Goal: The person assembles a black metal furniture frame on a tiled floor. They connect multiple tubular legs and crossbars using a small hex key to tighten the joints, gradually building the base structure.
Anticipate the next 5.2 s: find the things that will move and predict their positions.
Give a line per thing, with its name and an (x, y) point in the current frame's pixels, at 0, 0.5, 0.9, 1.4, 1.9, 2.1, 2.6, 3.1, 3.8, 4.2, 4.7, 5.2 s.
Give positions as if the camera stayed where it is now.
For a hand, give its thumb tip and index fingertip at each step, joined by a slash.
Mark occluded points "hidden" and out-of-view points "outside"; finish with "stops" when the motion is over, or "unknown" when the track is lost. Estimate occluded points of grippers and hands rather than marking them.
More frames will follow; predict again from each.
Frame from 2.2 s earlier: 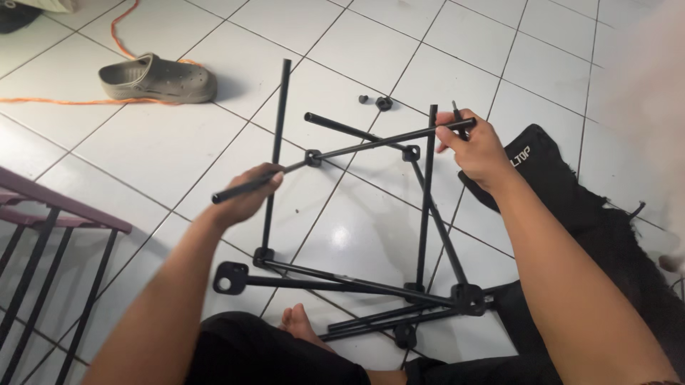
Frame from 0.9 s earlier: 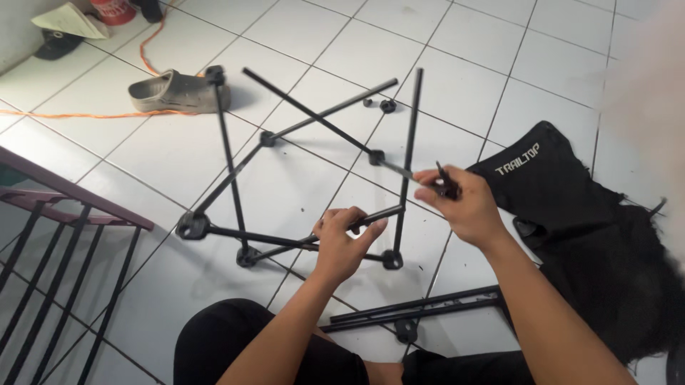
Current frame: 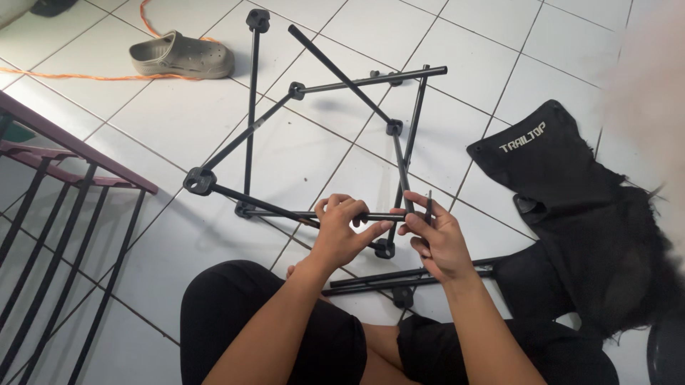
black tubular folding frame: (319, 144) (323, 145) (321, 143) (322, 147) (314, 150) (311, 152) (326, 158) (334, 130) (326, 128) (345, 126) (352, 131) (340, 141)
small black screwdriver: (429, 210) (428, 215) (428, 218) (431, 220) (431, 234) (429, 234) (439, 232) (478, 144) (476, 208) (429, 216) (462, 207) (442, 226)
left hand: (389, 230)/(365, 230) (392, 239)/(380, 227) (394, 238)/(380, 230) (404, 160)/(394, 153) (421, 79)/(394, 81) (413, 75)/(389, 79) (389, 111)/(387, 83) (255, 134)/(263, 140) (296, 131)/(296, 129) (339, 141)/(332, 132) (422, 190)/(423, 190) (421, 186)/(422, 189)
right hand: (409, 217)/(407, 197) (409, 221)/(407, 200) (411, 221)/(411, 203) (404, 221)/(411, 208) (405, 230)/(410, 223) (404, 229)/(407, 224) (414, 224)/(418, 218) (453, 145)/(456, 139) (464, 215)/(465, 204) (415, 218)/(423, 210) (453, 211)/(455, 204) (439, 233)/(443, 226)

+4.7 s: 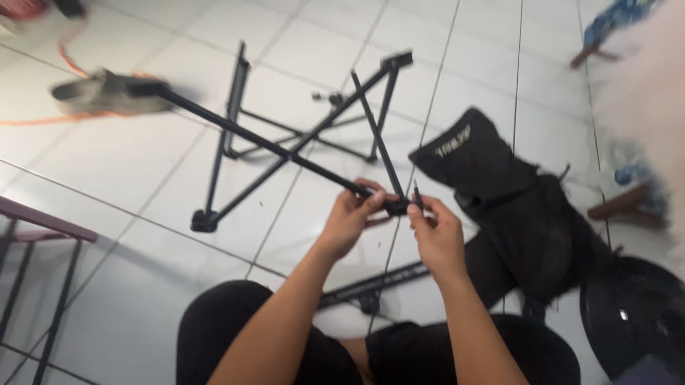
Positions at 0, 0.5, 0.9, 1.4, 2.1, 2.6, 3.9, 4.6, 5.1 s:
black tubular folding frame: (305, 139) (293, 150) (293, 153) (294, 158) (294, 169) (294, 171) (296, 165) (296, 169) (301, 168)
small black screwdriver: (417, 200) (402, 221) (403, 222) (408, 228) (397, 229) (395, 227) (388, 225) stops
left hand: (381, 189)/(381, 189) (378, 186)/(379, 188) (380, 187)/(379, 190) (383, 194)/(382, 198) (375, 194)/(374, 198) stops
right hand: (411, 206)/(411, 199) (401, 228)/(403, 220) (403, 224)/(402, 218) (409, 218)/(387, 224) (399, 216)/(382, 226) (392, 214)/(380, 227) (391, 224)/(381, 236) (394, 221)/(380, 234) (389, 215)/(388, 233)

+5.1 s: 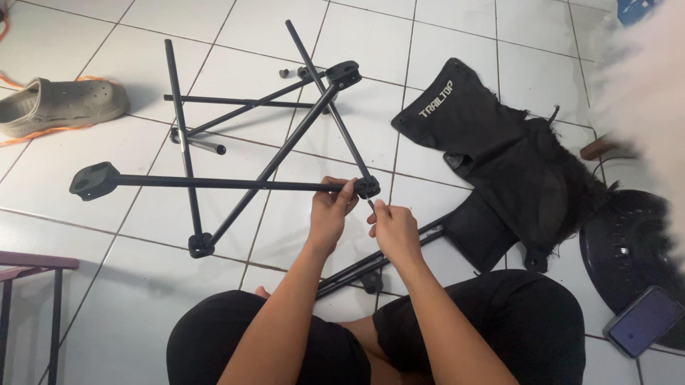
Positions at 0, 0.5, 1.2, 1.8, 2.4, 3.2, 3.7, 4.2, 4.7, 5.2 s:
small black screwdriver: (374, 209) (376, 194) (369, 192) (369, 194) (385, 207) (377, 208) (376, 203) (379, 198) (381, 190) (386, 188)
right hand: (372, 201)/(374, 219) (362, 201)/(374, 199) (361, 192)/(369, 196) (360, 192)/(367, 194) (372, 207)/(374, 205) (378, 211)/(367, 219) (376, 204)/(386, 218) (379, 201)/(389, 212) (367, 190)/(378, 195) (368, 189)/(377, 191)

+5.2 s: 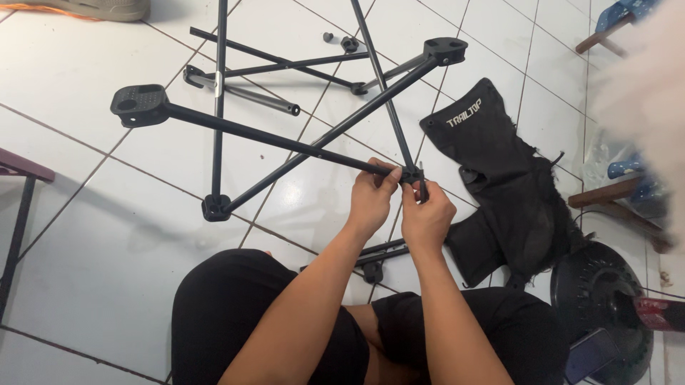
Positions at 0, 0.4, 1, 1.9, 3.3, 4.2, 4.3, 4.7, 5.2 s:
black tubular folding frame: (316, 144) (316, 146) (316, 142) (310, 140) (310, 141) (305, 139) (305, 140) (295, 141) (289, 150)
left hand: (397, 169)/(396, 174) (399, 169)/(397, 174) (399, 166)/(398, 170) (400, 161)/(398, 166) (402, 164)/(399, 169) (395, 165)/(392, 170) (393, 167)/(390, 171) (379, 167)/(376, 171) (361, 191)/(359, 196)

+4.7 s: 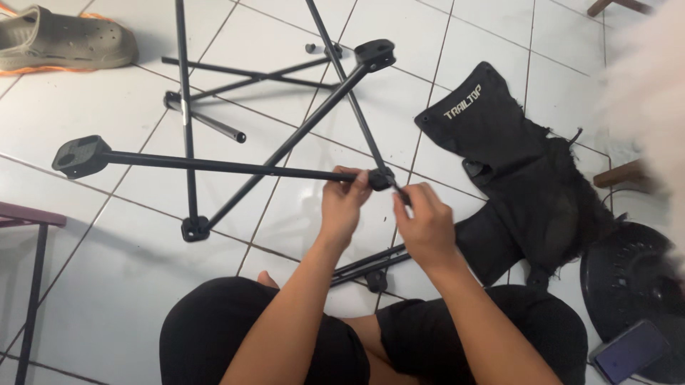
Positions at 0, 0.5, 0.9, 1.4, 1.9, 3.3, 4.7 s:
small black screwdriver: (402, 196) (417, 195) (410, 175) (399, 192) (397, 191) (403, 184) (402, 192)
left hand: (364, 172)/(362, 176) (354, 197)/(354, 201) (393, 181)/(371, 151) (387, 175)/(376, 148) (387, 175)/(376, 148) (384, 170)/(378, 141) (380, 170)/(379, 133)
right hand: (398, 199)/(406, 199) (402, 182)/(395, 193) (418, 154)/(400, 164) (396, 200)/(389, 188) (396, 201)/(388, 190) (398, 189)/(398, 186) (401, 171)/(392, 188)

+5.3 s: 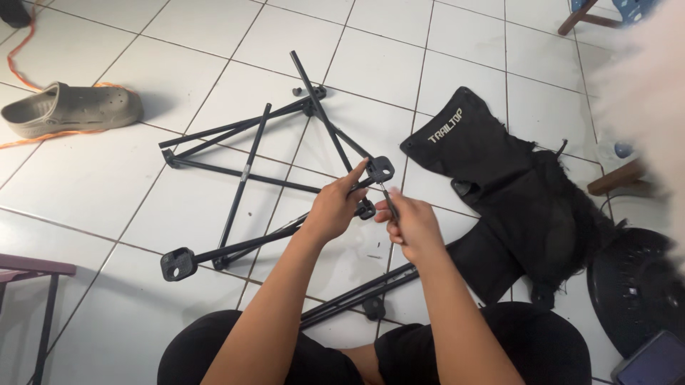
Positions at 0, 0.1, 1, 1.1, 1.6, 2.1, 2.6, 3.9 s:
left hand: (365, 192)/(365, 158) (364, 193)/(364, 159) (369, 196)/(370, 162) (368, 198)/(370, 166) (367, 195)/(368, 164) (374, 203)/(376, 170) (371, 203)/(375, 170) (371, 212)/(373, 182)
right hand: (391, 192)/(380, 210) (391, 192)/(380, 204) (389, 197)/(380, 215) (390, 196)/(380, 213) (382, 208)/(398, 214) (384, 198)/(390, 204) (386, 198)/(387, 212) (385, 212)/(391, 219)

